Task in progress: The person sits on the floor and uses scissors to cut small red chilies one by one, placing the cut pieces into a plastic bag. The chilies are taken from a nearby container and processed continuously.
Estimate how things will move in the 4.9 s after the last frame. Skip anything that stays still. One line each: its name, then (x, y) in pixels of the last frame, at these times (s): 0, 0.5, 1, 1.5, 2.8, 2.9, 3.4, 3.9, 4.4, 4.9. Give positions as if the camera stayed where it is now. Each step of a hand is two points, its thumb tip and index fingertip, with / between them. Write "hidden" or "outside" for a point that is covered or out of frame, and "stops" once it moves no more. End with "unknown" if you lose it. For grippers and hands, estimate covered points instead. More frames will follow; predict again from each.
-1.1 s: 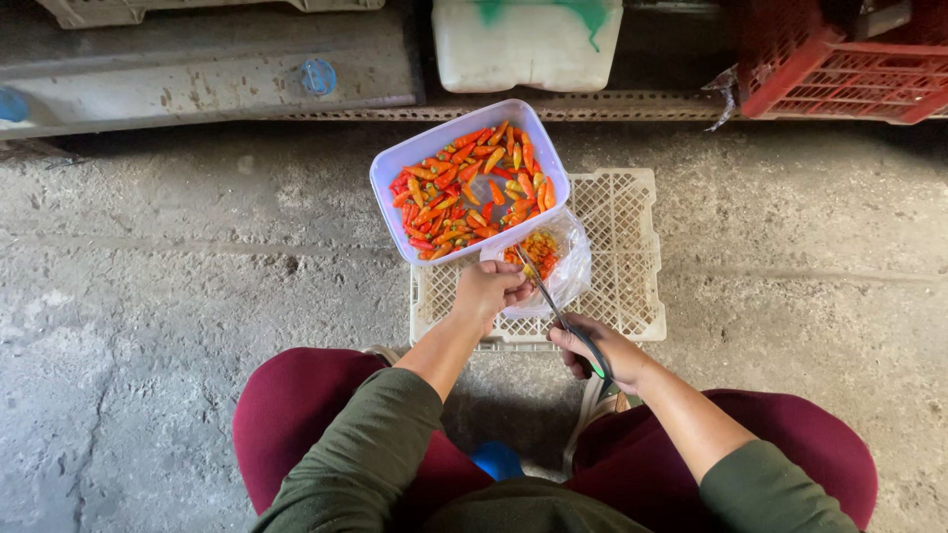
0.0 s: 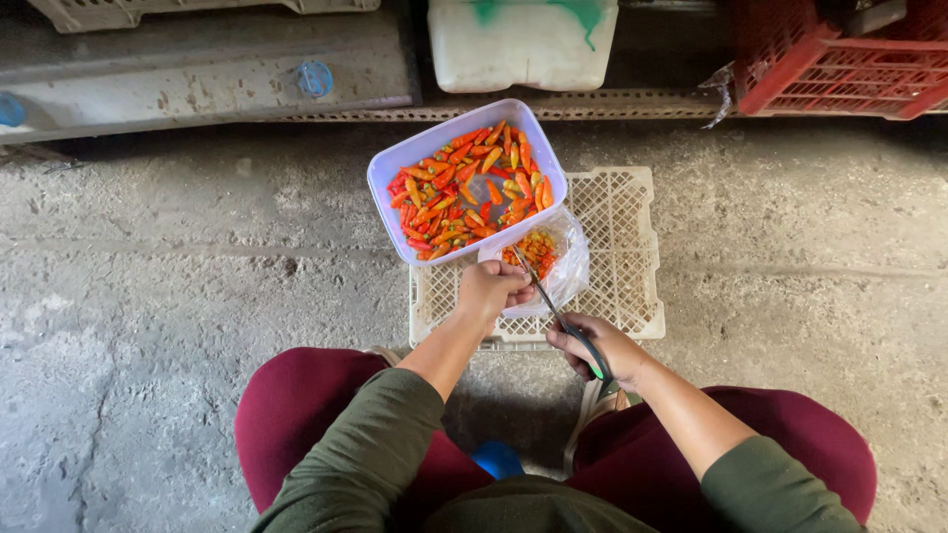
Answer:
black and green scissors: (561, 323) (560, 321) (559, 322) (560, 323) (586, 314) (587, 316) (594, 317) (586, 310) (572, 308) (566, 309)
small bunch of orange chilies: hidden hidden hidden hidden (504, 172) (501, 170) (502, 219) (536, 266) (532, 272) (529, 282)
left hand: (523, 276)/(521, 276) (520, 273)/(522, 273) (518, 270)/(519, 271) (524, 273)/(515, 275) (500, 203)/(505, 192) (497, 196)/(503, 181) (507, 205)/(499, 201) (531, 266)/(532, 266) (524, 275)/(524, 272) (529, 278)/(528, 280)
right hand: (548, 333)/(554, 345) (546, 332)/(547, 343) (549, 332)/(549, 344) (546, 335)/(554, 348) (572, 333)/(579, 336) (570, 336)/(579, 338) (572, 332)/(573, 326) (575, 331)/(573, 333) (560, 324)/(565, 334) (555, 320)/(552, 330)

